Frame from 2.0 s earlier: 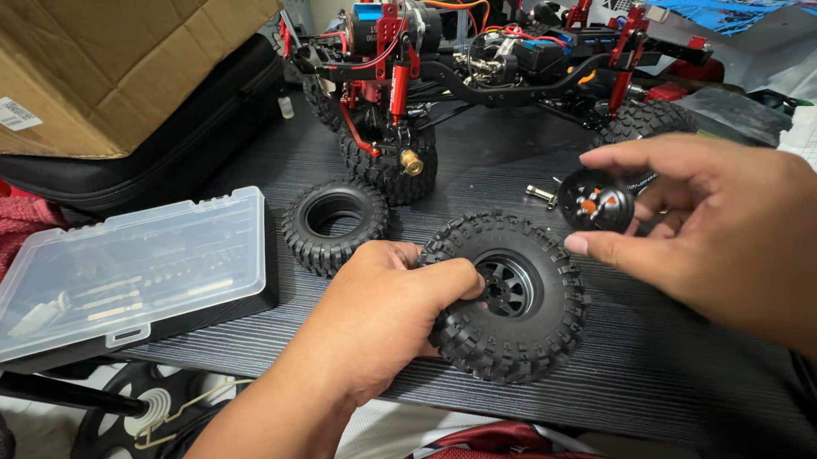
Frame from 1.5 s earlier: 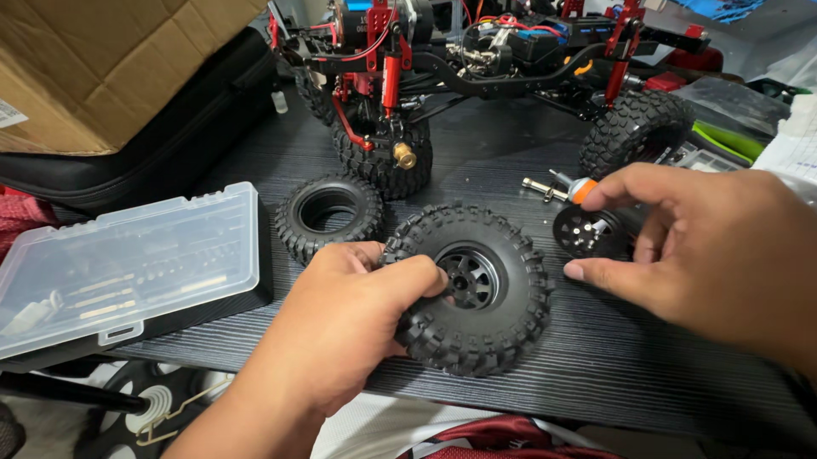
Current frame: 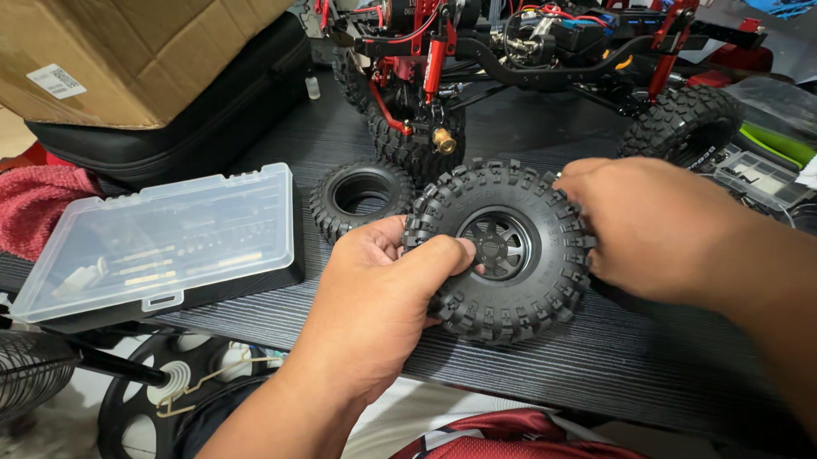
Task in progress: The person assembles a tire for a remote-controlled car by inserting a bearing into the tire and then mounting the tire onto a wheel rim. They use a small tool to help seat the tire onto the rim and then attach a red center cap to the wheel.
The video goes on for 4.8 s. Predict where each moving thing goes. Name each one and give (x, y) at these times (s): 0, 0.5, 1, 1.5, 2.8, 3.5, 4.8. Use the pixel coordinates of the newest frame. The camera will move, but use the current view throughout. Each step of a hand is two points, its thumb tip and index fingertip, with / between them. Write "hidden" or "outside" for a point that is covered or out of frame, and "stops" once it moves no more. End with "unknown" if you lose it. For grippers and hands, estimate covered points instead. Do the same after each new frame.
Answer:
large knobby tire with black spoked rim: (499, 249) (522, 224) (588, 229) (600, 229) (546, 221) (555, 234) (549, 231)
red wheel center hub: hidden (618, 160) (567, 229) (578, 227) (534, 223) (543, 234) (538, 231)
left hand: (464, 245)/(478, 241) (479, 224)/(495, 217) (520, 217)/(546, 211) (545, 214)/(558, 229) (502, 213)/(522, 214) (513, 227)/(531, 218) (509, 223)/(530, 216)
right hand: (594, 254)/(568, 205) (620, 171)/(613, 147) (638, 232)/(576, 221) (638, 223)/(573, 215) (753, 151)/(544, 174) (765, 154)/(538, 206) (760, 153)/(529, 192)

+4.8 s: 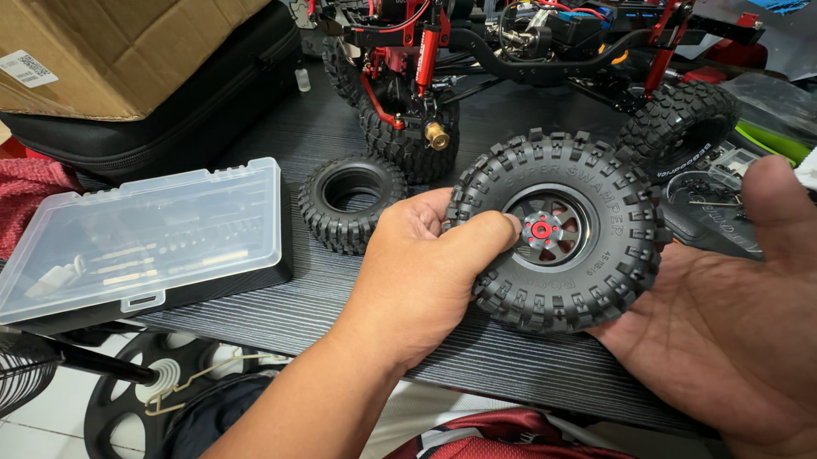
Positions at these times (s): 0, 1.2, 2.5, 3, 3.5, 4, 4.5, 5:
right hand: (773, 151)/(533, 189) (759, 146)/(547, 177) (759, 147)/(553, 173) (748, 150)/(543, 190) (751, 147)/(541, 180) (738, 150)/(545, 181) (738, 148)/(538, 186) (699, 173)/(544, 195)

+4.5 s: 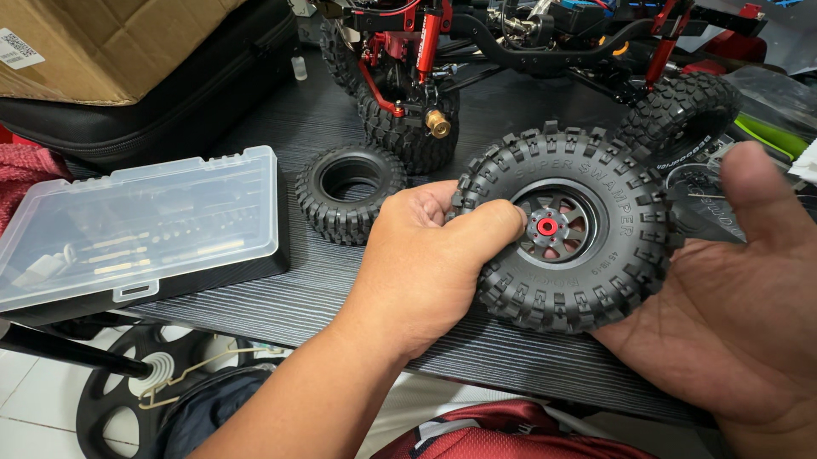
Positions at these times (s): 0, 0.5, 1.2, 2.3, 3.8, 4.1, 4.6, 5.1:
large knobby tire with black spoked rim: (562, 227) (566, 230) (572, 227) (576, 226) (574, 228) (569, 228) (549, 212) (527, 217)
red wheel center hub: (546, 226) (550, 230) (557, 226) (561, 225) (559, 227) (554, 226) (534, 212) (520, 218)
left hand: (515, 214)/(541, 212) (519, 218)/(544, 211) (532, 207)/(549, 212) (534, 210)/(555, 206) (532, 212)/(555, 213) (529, 211)/(552, 215) (508, 200)/(531, 197) (496, 203)/(508, 199)
right hand: (743, 136)/(541, 173) (703, 161)/(546, 184) (682, 174)/(553, 192) (688, 174)/(563, 173) (679, 175)/(562, 178) (671, 175)/(554, 179) (671, 202)/(614, 206) (610, 277)/(622, 199)

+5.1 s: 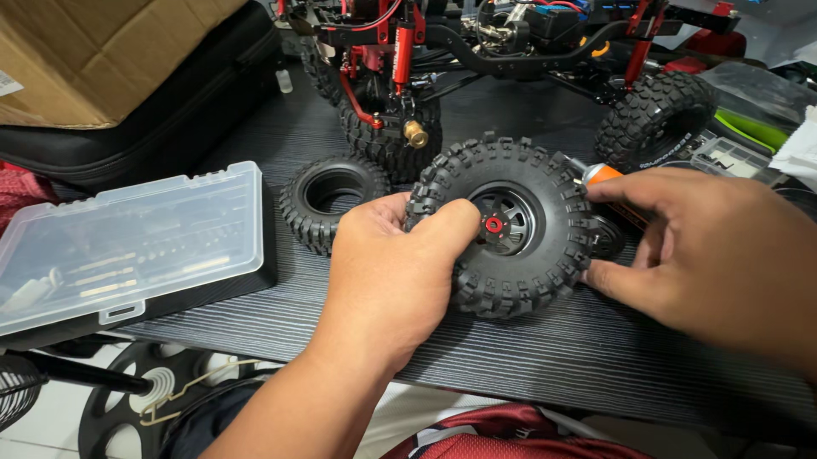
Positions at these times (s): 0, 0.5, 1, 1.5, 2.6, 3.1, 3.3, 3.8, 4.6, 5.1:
small black wheel rim holding screws: (600, 237) (630, 206) (646, 208) (648, 212) (655, 204) (644, 207) (642, 206) hidden hidden hidden
right hand: (592, 277)/(600, 198) (612, 252)/(624, 161) (638, 254)/(666, 203) (638, 255)/(654, 196) (647, 250)/(662, 217) (631, 249)/(657, 196) (631, 248)/(660, 205) (598, 248)/(600, 212) (584, 209)/(572, 194) (578, 206)/(572, 188)

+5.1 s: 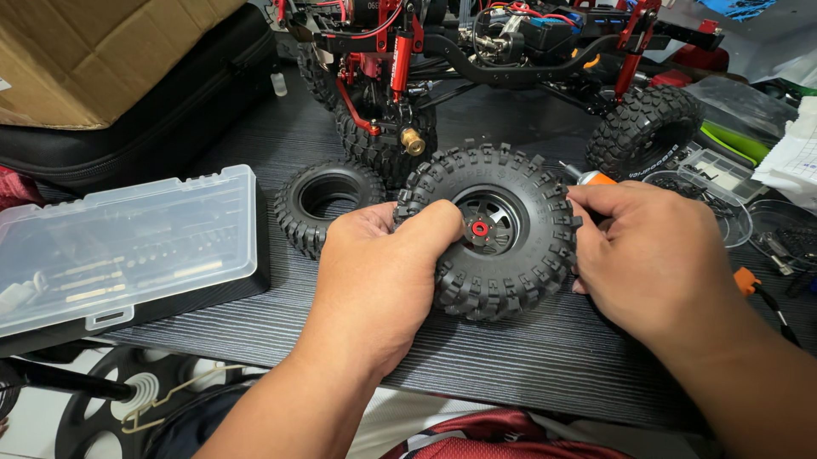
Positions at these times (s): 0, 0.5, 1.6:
right hand: (571, 214)/(565, 196) (578, 233)/(572, 200) (583, 255)/(558, 195)

